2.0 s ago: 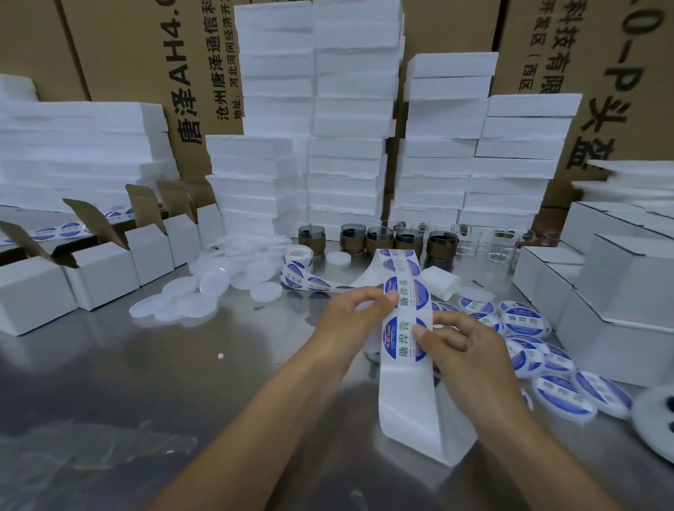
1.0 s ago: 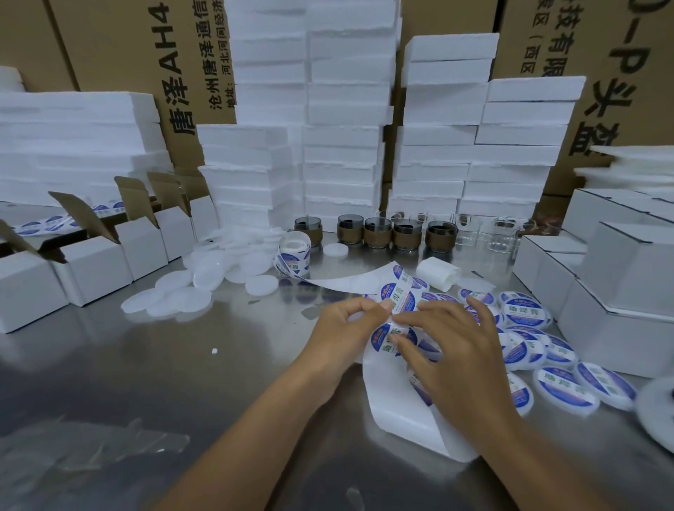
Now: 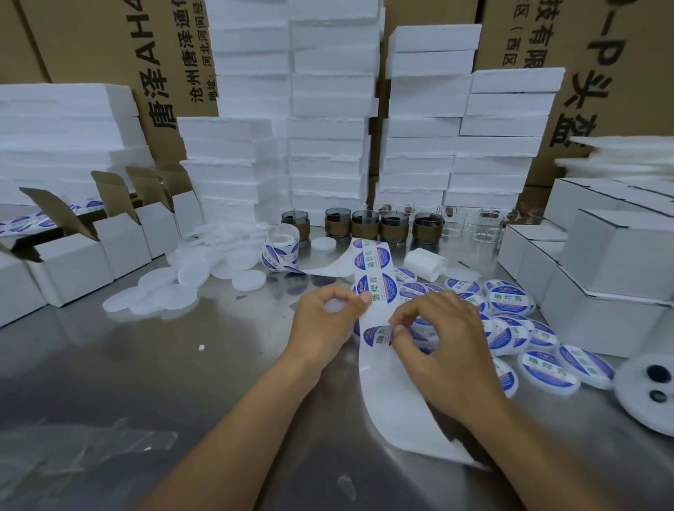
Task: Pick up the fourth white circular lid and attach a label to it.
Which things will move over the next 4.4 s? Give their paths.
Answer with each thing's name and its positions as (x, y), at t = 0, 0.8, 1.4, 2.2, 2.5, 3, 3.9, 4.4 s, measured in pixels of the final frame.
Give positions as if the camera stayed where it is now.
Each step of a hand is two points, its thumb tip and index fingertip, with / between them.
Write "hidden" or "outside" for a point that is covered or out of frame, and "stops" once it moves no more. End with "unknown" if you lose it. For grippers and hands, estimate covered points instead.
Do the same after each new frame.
long label backing strip: (379, 353) (373, 371) stops
white circular lid: (339, 309) (343, 288) (367, 313) (370, 313) (371, 311) (377, 310) (377, 309) (378, 300)
round blue and white label: (381, 335) (388, 294) (369, 310) (370, 313) (371, 311) (377, 310) (377, 309) (378, 300)
left hand: (371, 290)/(363, 305) (331, 243)/(354, 251) (337, 259)/(388, 279) (344, 267)/(387, 282) (345, 264)/(389, 280) (383, 284)/(400, 274) (384, 285)/(389, 268) (377, 278)/(391, 276)
right hand: (394, 328)/(390, 327) (404, 285)/(404, 291) (375, 301)/(389, 304) (374, 302)/(387, 306) (376, 299)/(389, 307) (381, 299)/(392, 303) (386, 287)/(377, 302) (378, 295)/(379, 305)

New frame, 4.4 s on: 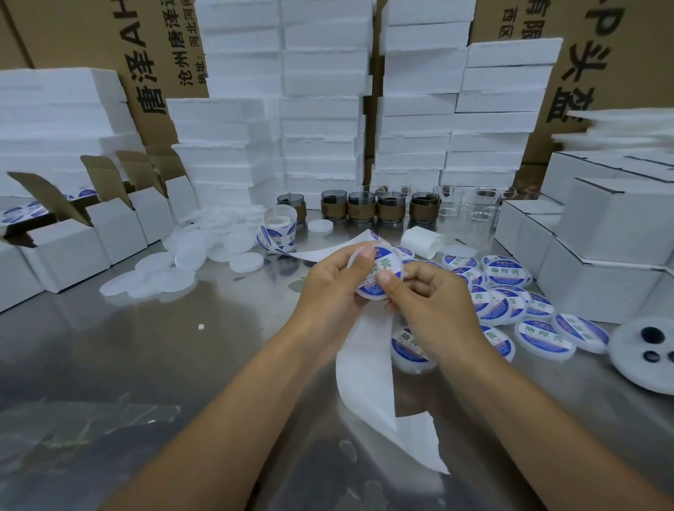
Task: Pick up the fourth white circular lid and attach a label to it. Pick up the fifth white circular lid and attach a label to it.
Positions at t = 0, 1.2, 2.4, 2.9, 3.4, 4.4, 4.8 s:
long label backing strip: (369, 327) (369, 327) (369, 327) (369, 327) (369, 327) (384, 306) (374, 315)
white circular lid: (376, 272) (397, 254) (439, 281) (433, 284) hidden hidden hidden
round blue and white label: (376, 272) (397, 254) (439, 279) (433, 282) hidden hidden hidden
white circular lid: hidden hidden hidden (290, 269) (359, 250) (334, 287) (335, 289)
round blue and white label: hidden hidden (373, 281) (373, 281) (375, 277) (378, 267) (371, 281)
left hand: (374, 250)/(388, 249) (372, 252)/(379, 251) (261, 253)/(229, 260) (301, 269)/(297, 255) (382, 244)/(390, 219) (339, 266)/(354, 265) (360, 266)/(362, 262)
right hand: (375, 267)/(377, 277) (405, 255)/(409, 233) (437, 269)/(442, 267) (428, 273)/(433, 268) (386, 256)/(376, 258) (392, 270)/(396, 251) (384, 282)/(379, 259)

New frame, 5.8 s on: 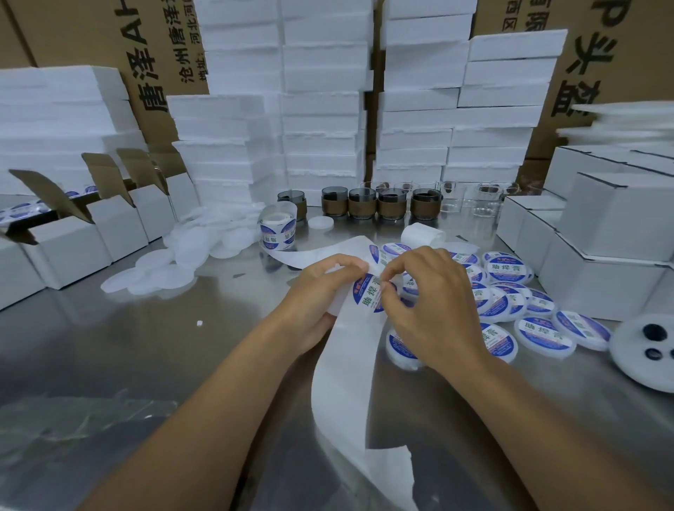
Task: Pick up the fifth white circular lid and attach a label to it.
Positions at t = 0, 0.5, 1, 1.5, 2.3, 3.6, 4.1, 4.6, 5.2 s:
long label backing strip: (357, 325) (362, 302) (371, 328) stops
white circular lid: (337, 287) (326, 287) (312, 253) (356, 275) (363, 279) (366, 276) (378, 272) (384, 253) (383, 255)
round blue and white label: (371, 293) (399, 259) (385, 232) (360, 264) (363, 278) (366, 276) (378, 271) (384, 252) (383, 255)
left hand: (368, 264)/(373, 270) (354, 263)/(355, 265) (295, 205)/(324, 221) (320, 219)/(380, 243) (324, 225)/(384, 247) (373, 252)/(391, 240) (378, 254)/(398, 254) (393, 266)/(394, 250) (376, 253)/(391, 250)
right hand: (384, 284)/(385, 280) (420, 256)/(417, 263) (393, 241)/(404, 239) (364, 260)/(380, 260) (365, 268)/(379, 270) (378, 261)/(399, 271) (391, 246)/(388, 266) (389, 248)/(401, 246) (393, 246)/(400, 243)

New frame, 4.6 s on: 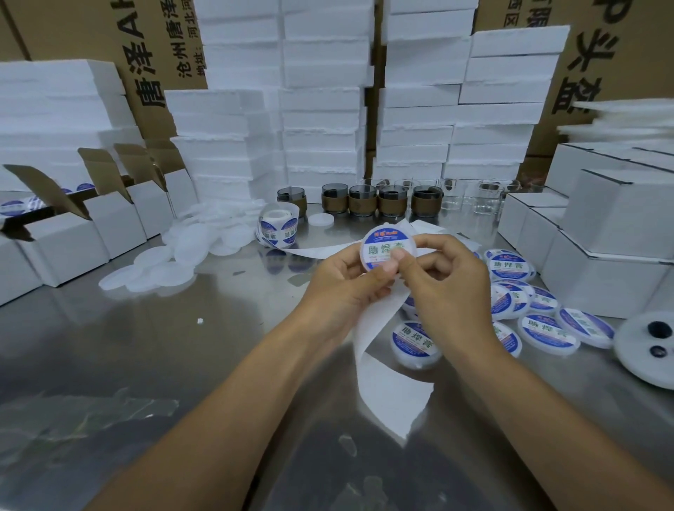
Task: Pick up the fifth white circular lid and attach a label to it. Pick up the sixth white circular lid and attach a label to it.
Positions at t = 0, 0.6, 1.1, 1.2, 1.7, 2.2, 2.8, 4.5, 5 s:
long label backing strip: (381, 313) (381, 313) (373, 265) (373, 264) (399, 272) (417, 250) (399, 273) hidden hidden
white circular lid: (388, 250) (387, 252) (458, 252) (460, 263) hidden hidden hidden hidden hidden
round blue and white label: (388, 249) (387, 252) (457, 251) (459, 262) hidden hidden hidden hidden hidden
left hand: (397, 263)/(398, 247) (379, 250)/(394, 247) (382, 276)/(356, 256) (379, 285)/(348, 253) (409, 294)/(414, 258) (350, 265)/(363, 272) (344, 245)/(282, 220) unknown
right hand: (393, 245)/(405, 243) (397, 243)/(404, 240) (457, 249)/(483, 215) (461, 257)/(481, 224) (410, 290)/(412, 227) (425, 255)/(435, 235) (373, 271)/(354, 295) unknown

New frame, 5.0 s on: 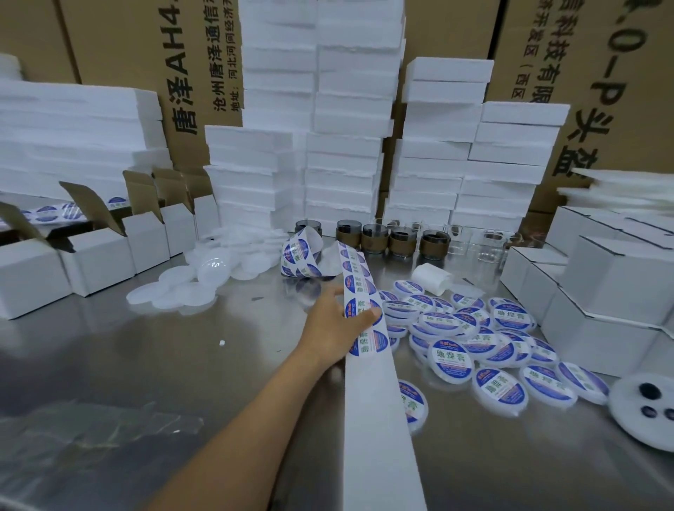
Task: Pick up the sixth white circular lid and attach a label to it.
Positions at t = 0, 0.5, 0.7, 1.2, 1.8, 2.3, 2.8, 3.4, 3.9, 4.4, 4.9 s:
long label backing strip: hidden hidden (361, 353) (361, 360) (361, 360) (361, 360) (361, 360) (361, 360) (350, 364) (380, 342) (387, 343)
white circular lid: (196, 295) (196, 295) (196, 295) (196, 295) (190, 293) (346, 291) (357, 312) (335, 309) (334, 301) (318, 298) (348, 319)
round blue and white label: hidden hidden (362, 378) (363, 377) (363, 377) (363, 377) (363, 377) (363, 377) (351, 380) (381, 335) (388, 319)

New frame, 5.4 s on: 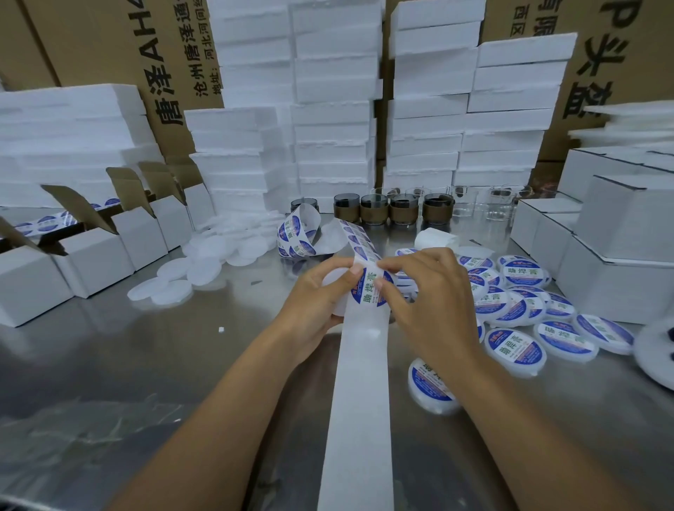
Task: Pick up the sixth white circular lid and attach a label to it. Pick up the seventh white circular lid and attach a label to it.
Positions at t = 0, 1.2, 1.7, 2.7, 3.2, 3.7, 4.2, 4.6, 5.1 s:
long label backing strip: (366, 314) (370, 307) (340, 357) stops
white circular lid: (339, 290) (336, 286) (343, 276) (362, 292) (364, 293) (369, 292) (373, 289) (375, 291) (369, 287)
round blue and white label: (371, 287) (383, 250) (372, 256) (360, 293) (363, 293) (367, 292) (371, 288) (373, 288) (367, 286)
left hand: (365, 267)/(375, 266) (359, 266)/(360, 273) (324, 244)/(351, 249) (334, 243)/(381, 268) (337, 243)/(384, 268) (359, 252)/(396, 269) (381, 307)/(395, 273) (386, 309)/(398, 274) (384, 293)/(395, 267)
right hand: (378, 280)/(384, 260) (401, 248)/(398, 249) (385, 246)/(386, 247) (357, 281)/(368, 277) (359, 279)/(370, 275) (367, 274)/(376, 278) (386, 270)/(385, 270) (385, 268)/(394, 273) (379, 264)/(387, 264)

